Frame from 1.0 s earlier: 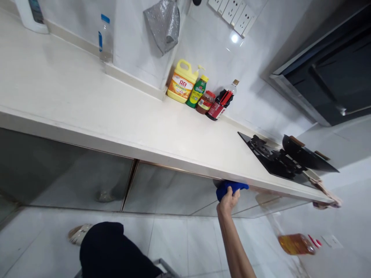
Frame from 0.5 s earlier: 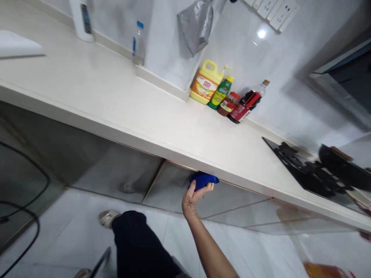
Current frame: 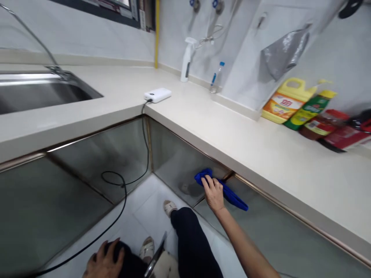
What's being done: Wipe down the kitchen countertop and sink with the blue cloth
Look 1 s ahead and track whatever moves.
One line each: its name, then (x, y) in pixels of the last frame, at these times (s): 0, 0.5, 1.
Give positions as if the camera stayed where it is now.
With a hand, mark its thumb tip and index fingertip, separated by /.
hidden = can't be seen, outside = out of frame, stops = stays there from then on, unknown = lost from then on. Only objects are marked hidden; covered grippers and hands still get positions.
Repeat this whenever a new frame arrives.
blue cloth: (221, 188) (203, 197) (193, 178)
left hand: (115, 254)/(116, 244) (97, 272)/(96, 262) (97, 277)/(96, 264)
right hand: (208, 188)/(201, 179) (195, 198)/(190, 198) (184, 179)/(179, 175)

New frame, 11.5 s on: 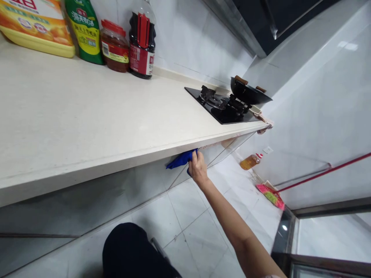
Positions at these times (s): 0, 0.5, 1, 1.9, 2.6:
blue cloth: (184, 160) (183, 161) (110, 225) outside outside
right hand: (191, 160)/(192, 149) (190, 159)/(192, 148) (122, 209)/(118, 198) outside unknown

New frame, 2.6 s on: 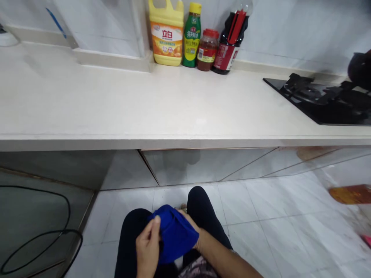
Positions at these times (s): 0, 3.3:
blue cloth: (173, 234) (165, 161)
left hand: (161, 217)/(163, 226) (153, 226)/(158, 217)

